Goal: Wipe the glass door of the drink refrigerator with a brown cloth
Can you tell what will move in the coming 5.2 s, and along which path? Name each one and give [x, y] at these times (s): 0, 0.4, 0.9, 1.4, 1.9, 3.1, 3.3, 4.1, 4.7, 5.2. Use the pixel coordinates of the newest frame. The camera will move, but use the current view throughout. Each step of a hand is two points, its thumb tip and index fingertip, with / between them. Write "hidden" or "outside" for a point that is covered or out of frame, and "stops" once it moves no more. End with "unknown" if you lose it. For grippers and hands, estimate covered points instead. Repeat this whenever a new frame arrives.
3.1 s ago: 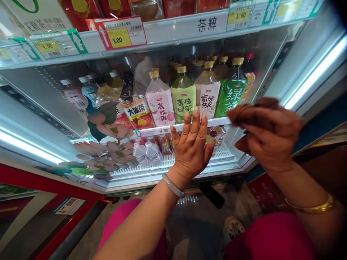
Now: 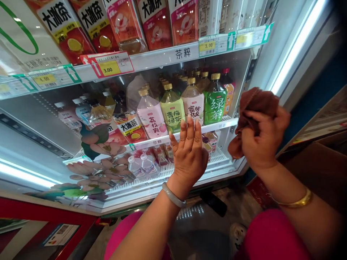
brown cloth: [254, 112] [255, 109] [251, 111] [255, 112] [250, 110] outside [261, 73] outside [178, 30] [153, 41]
left hand: [200, 148]/[198, 123] [200, 147]/[198, 121] [200, 148]/[199, 121] [195, 145]/[198, 119] [195, 135]/[194, 110] [227, 58]/outside [225, 68]/[235, 13] [203, 32]/outside [169, 54]/outside [149, 69]/outside
right hand: [242, 127]/[240, 113] [237, 126]/[240, 109] [241, 124]/[261, 102] [246, 122]/[256, 101] [243, 116]/[255, 93] [248, 51]/outside [254, 80]/[266, 44] [242, 20]/outside [187, 77]/[168, 31] [170, 90]/[145, 57]

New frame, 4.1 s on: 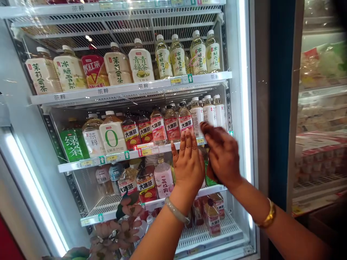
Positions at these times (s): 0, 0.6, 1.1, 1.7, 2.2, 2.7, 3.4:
brown cloth: [210, 139] [186, 153] [176, 154] [171, 170] [172, 158] [176, 168] hidden
left hand: [196, 152]/[192, 133] [182, 159]/[177, 141] [173, 165]/[167, 147] [163, 174]/[157, 155] [169, 174]/[165, 157] [172, 183]/[168, 167] [172, 186]/[170, 169]
right hand: [212, 148]/[206, 136] [191, 168]/[182, 159] [182, 173]/[173, 165] [175, 184]/[164, 181] [185, 171]/[174, 168] [189, 180]/[179, 174] unknown

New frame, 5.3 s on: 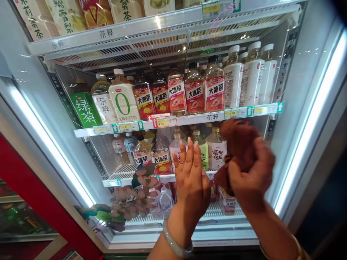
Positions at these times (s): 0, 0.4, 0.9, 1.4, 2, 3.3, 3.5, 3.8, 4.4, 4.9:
brown cloth: [239, 148] [269, 139] [222, 142] [200, 134] [173, 145] [143, 129] [143, 165] [117, 142] [125, 174] [109, 172]
left hand: [199, 171]/[196, 146] [198, 171]/[196, 145] [201, 170]/[197, 144] [181, 166]/[174, 140] [167, 163]/[156, 138] [135, 159]/[121, 139] [129, 160]/[115, 141] [127, 158]/[115, 138] [105, 161]/[97, 139] [94, 171]/[94, 148]
right hand: [231, 159]/[254, 143] [252, 149]/[270, 130] [220, 156]/[221, 140] [205, 153]/[202, 136] [185, 161]/[171, 151] [156, 151]/[138, 137] [155, 174]/[143, 169] [138, 162]/[121, 153] [135, 181]/[123, 179] [122, 182]/[109, 177]

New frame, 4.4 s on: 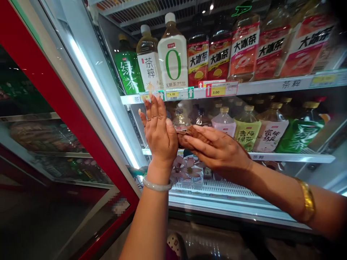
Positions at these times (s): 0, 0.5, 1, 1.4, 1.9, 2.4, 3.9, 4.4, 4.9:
brown cloth: [185, 137] [170, 133] [161, 138] [154, 149] [164, 148] [217, 135] [298, 142] [327, 150] [324, 150]
left hand: [168, 121]/[162, 95] [156, 131]/[153, 108] [147, 141]/[144, 118] [140, 147]/[134, 125] [155, 151]/[145, 131] [203, 148]/[201, 126] [304, 151]/[313, 120] [327, 164]/[345, 133] [331, 163]/[345, 131]
right hand: [196, 146]/[186, 142] [182, 145]/[172, 138] [170, 147]/[160, 143] [161, 158]/[149, 153] [172, 159]/[163, 154] [219, 158]/[216, 147] [298, 157]/[298, 146] [316, 161]/[315, 153] [321, 162]/[322, 154]

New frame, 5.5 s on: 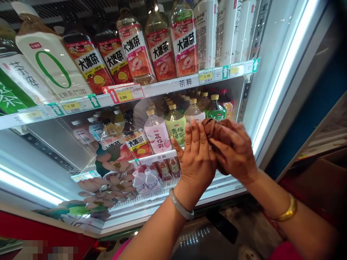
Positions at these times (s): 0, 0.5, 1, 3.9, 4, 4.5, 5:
brown cloth: [214, 133] [215, 137] [214, 134] [173, 129] [173, 139] [166, 136] [166, 139]
left hand: [207, 146]/[202, 124] [202, 143]/[201, 120] [204, 144]/[202, 120] [170, 154]/[161, 127] [171, 157]/[159, 131] [165, 155]/[146, 134] [164, 159]/[146, 135]
right hand: [216, 147]/[212, 139] [217, 148]/[212, 139] [214, 147]/[209, 139] [177, 156]/[167, 139] [175, 161]/[164, 154] [169, 163]/[158, 159] [169, 163]/[156, 160]

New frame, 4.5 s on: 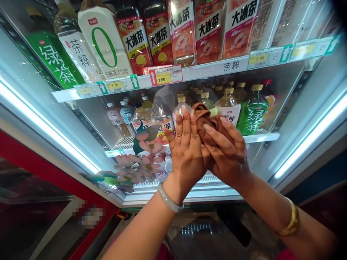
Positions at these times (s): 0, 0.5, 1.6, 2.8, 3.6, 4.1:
brown cloth: [206, 121] [206, 124] [214, 141] [210, 129] [188, 137] [188, 131]
left hand: [202, 141]/[194, 114] [204, 145]/[194, 114] [213, 150]/[194, 119] [194, 149]/[174, 119] [186, 144]/[166, 116] [185, 141]/[169, 114]
right hand: [204, 150]/[197, 143] [205, 151]/[196, 143] [215, 152]/[207, 146] [216, 142]/[210, 131] [195, 152]/[184, 152] [197, 147]/[185, 143]

